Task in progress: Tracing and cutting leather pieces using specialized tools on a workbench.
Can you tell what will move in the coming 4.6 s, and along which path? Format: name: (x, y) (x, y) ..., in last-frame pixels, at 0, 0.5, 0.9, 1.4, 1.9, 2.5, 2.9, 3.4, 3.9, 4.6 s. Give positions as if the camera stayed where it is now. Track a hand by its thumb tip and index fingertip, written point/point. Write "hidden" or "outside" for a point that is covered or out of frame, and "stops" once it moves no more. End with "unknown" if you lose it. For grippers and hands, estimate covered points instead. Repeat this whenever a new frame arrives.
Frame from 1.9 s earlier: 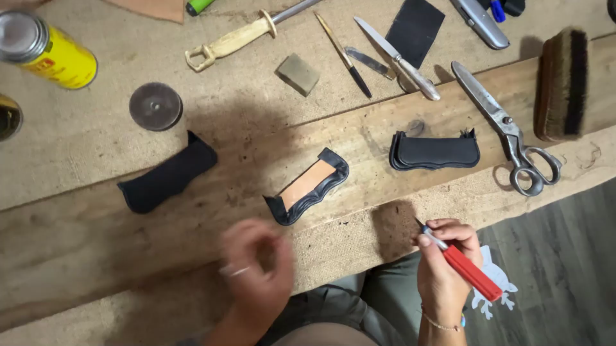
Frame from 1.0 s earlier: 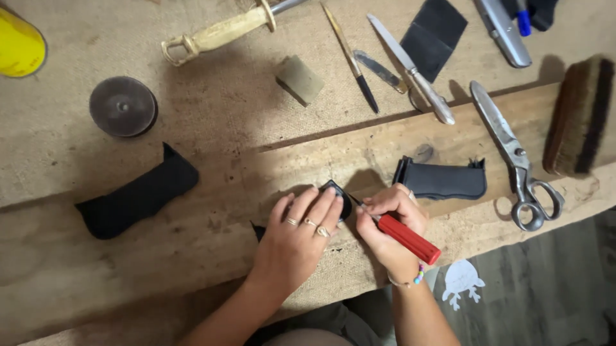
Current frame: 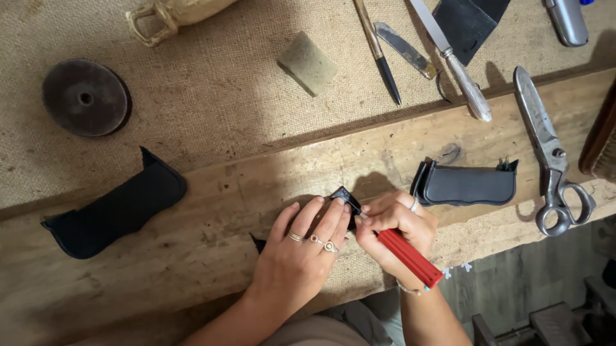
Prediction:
red-handled craft knife: (399, 249) (400, 247) (399, 249) (401, 253) (403, 256) (402, 262) (397, 266) (391, 274) (393, 276) (437, 260)
black leather piece with tan lining: (307, 227) (308, 226) (308, 224) (308, 224) (310, 224) (314, 224) (316, 223) (318, 222) (318, 223) (272, 232)
left hand: (341, 232)/(347, 209) (338, 232)/(349, 208) (338, 231)/(348, 208) (345, 229)/(349, 207) (346, 231)/(349, 206) (342, 228)/(356, 210) (341, 231)/(353, 214) (346, 231)/(354, 213) (345, 228)/(353, 214) (310, 240)/(315, 230)
right hand: (360, 213)/(372, 230) (364, 213)/(373, 230) (367, 216)/(376, 231) (364, 215)/(377, 235) (368, 220)/(381, 239) (369, 222)/(381, 244) (366, 224)/(380, 247) (362, 231)/(373, 250) (366, 233)/(376, 252) (395, 232)/(412, 236)

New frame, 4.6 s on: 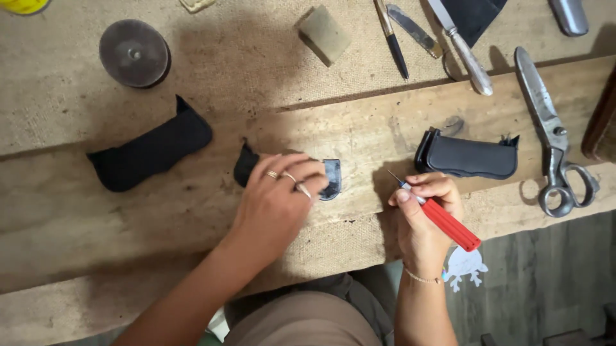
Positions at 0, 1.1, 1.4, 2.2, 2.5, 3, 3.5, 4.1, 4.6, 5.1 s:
red-handled craft knife: (440, 216) (380, 202) (377, 202) (376, 203) (377, 204) (382, 201) (374, 202) (404, 196) (442, 236) (376, 240)
black leather piece with tan lining: (289, 175) (316, 140) (317, 139) (318, 139) (320, 138) (322, 139) (322, 139) (330, 144) (321, 145) (309, 169)
left hand: (321, 192)/(327, 181) (295, 195)/(307, 181) (296, 194)/(308, 180) (288, 195)/(308, 183) (289, 193)/(307, 185) (292, 194)/(307, 186) (290, 194)/(307, 186) (288, 201)/(309, 193) (316, 169)/(322, 146) (321, 168)/(312, 156)
right hand: (401, 189)/(417, 195) (337, 197)/(352, 197) (335, 197)/(349, 199) (334, 197)/(348, 202) (337, 197)/(351, 204) (338, 198)/(351, 201) (333, 199)/(345, 200) (364, 199)/(370, 193) (405, 209)/(421, 223) (357, 218)/(358, 198)

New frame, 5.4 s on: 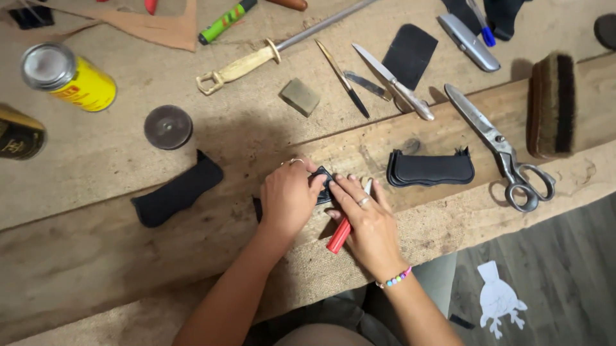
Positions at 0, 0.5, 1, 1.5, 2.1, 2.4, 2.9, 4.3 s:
red-handled craft knife: (346, 224) (356, 195) (372, 190) (366, 190) (358, 198) (357, 198) (356, 196) (341, 226)
left hand: (323, 178)/(313, 172) (321, 175)/(307, 185) (312, 179)/(305, 184) (315, 178)/(310, 180) (311, 178)/(307, 180) (310, 177)/(308, 179) (309, 178)/(307, 180) (311, 176)/(306, 185)
right hand: (327, 213)/(330, 184) (335, 195)/(327, 168) (338, 178)/(341, 155) (331, 182)/(344, 182) (329, 184)/(336, 190) (327, 184)/(334, 190) (326, 182)/(334, 189) (335, 204)/(327, 190)

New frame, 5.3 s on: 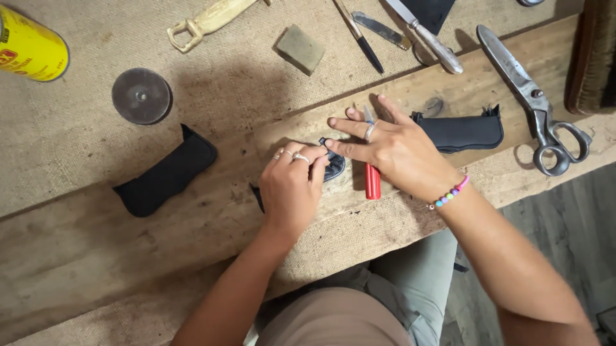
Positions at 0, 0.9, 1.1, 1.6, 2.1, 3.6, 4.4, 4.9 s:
red-handled craft knife: (372, 165) (371, 169) (371, 168) (422, 175) (411, 169) (359, 157) (356, 162) (358, 166)
black leather piece with tan lining: (299, 178) (300, 180) (299, 178) (300, 189) (302, 192) (300, 184) stops
left hand: (325, 157)/(324, 154) (333, 169)/(335, 165) (327, 165)/(329, 164) (292, 171)/(283, 167) (316, 157)/(299, 156) (298, 152)/(299, 162) stops
right hand: (360, 153)/(335, 146) (362, 152)/(330, 143) (366, 153)/(332, 143) (386, 165)/(383, 130) (368, 158)/(386, 156) (319, 156)/(329, 160) stops

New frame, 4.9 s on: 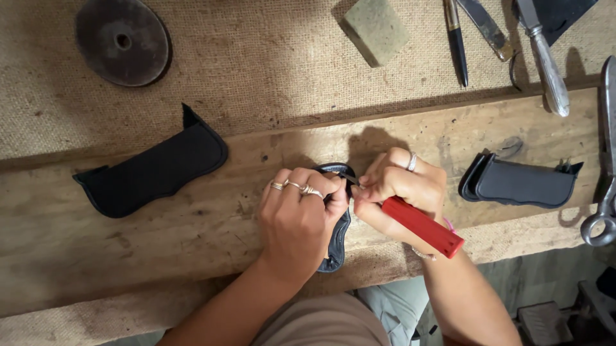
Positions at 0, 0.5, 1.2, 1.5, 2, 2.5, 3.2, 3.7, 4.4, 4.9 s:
red-handled craft knife: (408, 216) (408, 221) (426, 205) (421, 211) (425, 216) (410, 222) (401, 233) (409, 226) (410, 228) (401, 225)
black leather piece with tan lining: (330, 217) (330, 216) (332, 219) (331, 222) (323, 223) stops
left hand: (331, 173)/(331, 195) (327, 173)/(329, 197) (338, 180)/(333, 187) (337, 182)/(335, 177) (332, 181)/(334, 187) (319, 182)/(326, 196) (321, 183)/(326, 193) stops
right hand: (354, 188)/(367, 198) (354, 187)/(366, 196) (372, 179)/(395, 180) (363, 186)/(386, 191) (366, 191)/(387, 196) (356, 198)/(374, 201) (355, 198)/(368, 210) (359, 202)/(375, 206) (358, 200)/(374, 206) (353, 199)/(368, 208)

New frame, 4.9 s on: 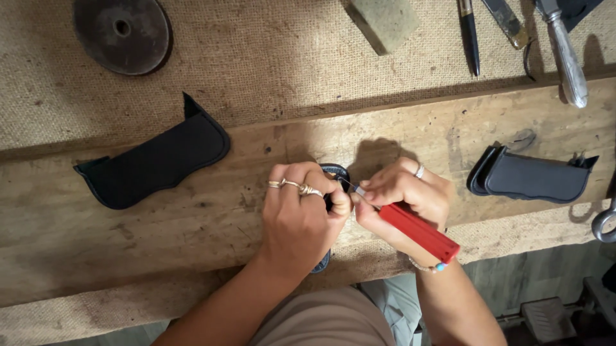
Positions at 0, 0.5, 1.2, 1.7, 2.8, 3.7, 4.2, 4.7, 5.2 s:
red-handled craft knife: (405, 220) (424, 217) (435, 202) (442, 220) (411, 212) (411, 215) (412, 217) (424, 209) (417, 207)
black leather piece with tan lining: (321, 218) (324, 221) (347, 213) (360, 218) (358, 214) stops
left hand: (325, 179)/(328, 190) (329, 184)/(328, 195) (337, 226)/(324, 205) (358, 187)/(336, 168) (324, 176)/(327, 194) (328, 174)/(331, 189) (328, 173)/(331, 189) (329, 176)/(332, 186) (330, 177)/(333, 189)
right hand: (356, 193)/(372, 202) (371, 190)/(388, 194) (381, 176)/(404, 180) (391, 182)/(413, 190) (362, 184)/(376, 197) (367, 184)/(382, 201) (368, 186)/(382, 201) (370, 183)/(386, 190) (364, 182)/(382, 190)

